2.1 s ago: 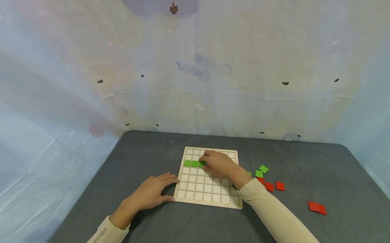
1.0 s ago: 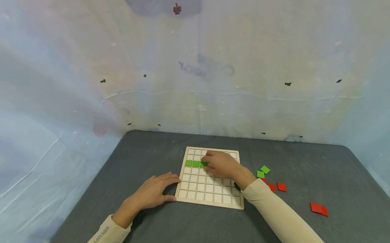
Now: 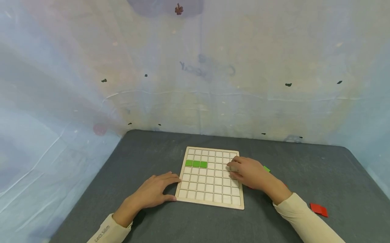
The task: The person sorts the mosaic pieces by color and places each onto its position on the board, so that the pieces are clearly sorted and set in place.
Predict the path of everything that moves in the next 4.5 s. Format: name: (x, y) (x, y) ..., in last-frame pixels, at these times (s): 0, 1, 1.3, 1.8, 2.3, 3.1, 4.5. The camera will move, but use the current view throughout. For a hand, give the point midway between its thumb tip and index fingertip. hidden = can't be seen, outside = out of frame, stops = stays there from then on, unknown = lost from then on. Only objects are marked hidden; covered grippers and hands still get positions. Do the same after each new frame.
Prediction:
right hand: (227, 172) (259, 172) (262, 172) (263, 174) (263, 174) (264, 176) (270, 173)

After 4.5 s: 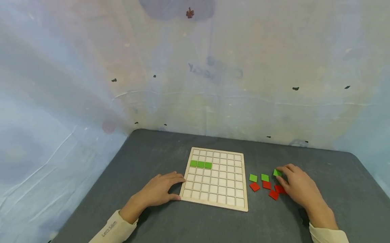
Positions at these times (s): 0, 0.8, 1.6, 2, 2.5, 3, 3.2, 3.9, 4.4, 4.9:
green square tile: (277, 173) (272, 171) (256, 172) (251, 171) (245, 169) (238, 169) (235, 168) (227, 165) (224, 165) (220, 166)
right hand: (274, 177) (268, 174) (253, 173) (247, 173) (241, 172) (236, 171) (233, 170) (224, 167) (220, 167) (217, 168)

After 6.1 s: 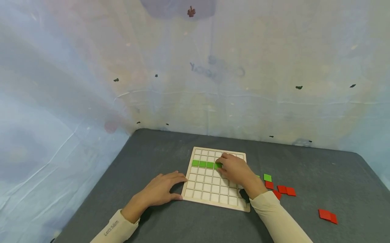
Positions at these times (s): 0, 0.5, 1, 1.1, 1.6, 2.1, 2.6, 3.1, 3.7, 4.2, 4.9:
right hand: (213, 169) (213, 169) (214, 169) (215, 168) (236, 171) (253, 175) (261, 177) (266, 177) stops

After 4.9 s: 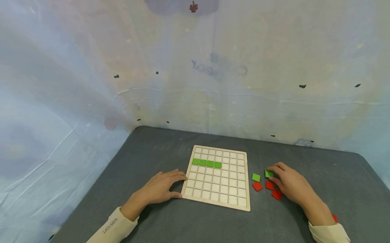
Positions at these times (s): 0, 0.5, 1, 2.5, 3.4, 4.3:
green square tile: (269, 173) (269, 172) (262, 169) (245, 163) (227, 162) (225, 166)
right hand: (266, 176) (266, 174) (259, 171) (243, 166) (224, 163) (222, 168)

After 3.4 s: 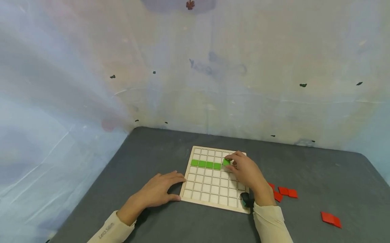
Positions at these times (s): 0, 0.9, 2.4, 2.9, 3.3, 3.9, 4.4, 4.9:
right hand: (223, 165) (221, 169) (235, 172) (252, 179) stops

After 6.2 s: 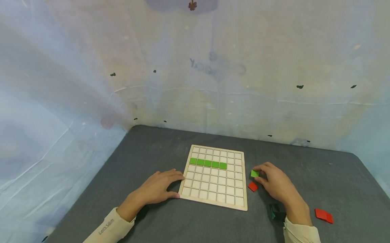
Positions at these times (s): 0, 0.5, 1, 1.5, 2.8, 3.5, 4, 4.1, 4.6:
green square tile: (255, 174) (248, 173) (238, 170) (231, 167) stops
right hand: (252, 177) (245, 175) (234, 172) (228, 169) (228, 169) (230, 170) (248, 179) (252, 180) (263, 188)

